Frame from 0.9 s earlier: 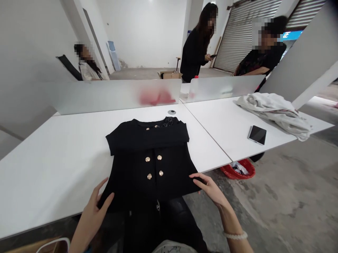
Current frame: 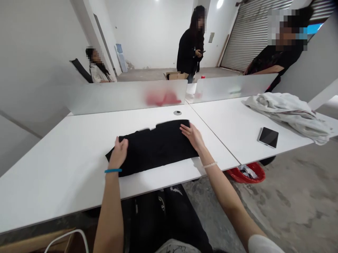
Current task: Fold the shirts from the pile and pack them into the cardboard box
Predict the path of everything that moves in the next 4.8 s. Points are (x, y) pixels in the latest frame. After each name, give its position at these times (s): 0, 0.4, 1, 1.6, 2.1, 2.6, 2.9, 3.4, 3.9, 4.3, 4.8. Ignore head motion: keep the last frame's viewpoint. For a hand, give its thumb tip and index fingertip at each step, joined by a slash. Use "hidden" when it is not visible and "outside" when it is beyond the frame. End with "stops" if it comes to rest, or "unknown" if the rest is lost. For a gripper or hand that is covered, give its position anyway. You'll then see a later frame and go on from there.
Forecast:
black shirt with gold buttons: (154, 148) (155, 150) (157, 148) (161, 152) (144, 147) (142, 154) (140, 155) (139, 154) (137, 156) (137, 161) (139, 162)
left hand: (127, 142)/(124, 139) (145, 151)/(140, 142) (165, 168)/(159, 150) (164, 164)/(164, 154) (163, 162)/(164, 154) unknown
right hand: (182, 131)/(182, 126) (170, 146)/(168, 139) (192, 160)/(190, 167) (192, 152)/(192, 148) (144, 162)/(145, 144) (140, 172)/(138, 156) (130, 180)/(129, 162) (124, 190)/(127, 167) (142, 170)/(143, 157) (141, 155)/(138, 149) (141, 148)/(138, 140)

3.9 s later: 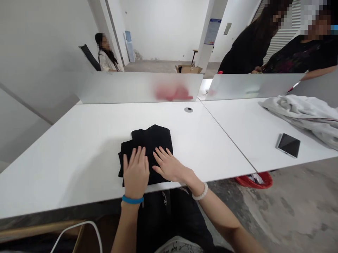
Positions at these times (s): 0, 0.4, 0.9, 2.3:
black shirt with gold buttons: (148, 153) (147, 156) (149, 158) (154, 172)
left hand: (145, 160)/(143, 150) (152, 162)/(148, 152) (152, 162)/(149, 152) (132, 179)/(125, 170)
right hand: (153, 167)/(153, 153) (152, 152)/(148, 144) (152, 144)/(148, 135) (165, 180)/(164, 165)

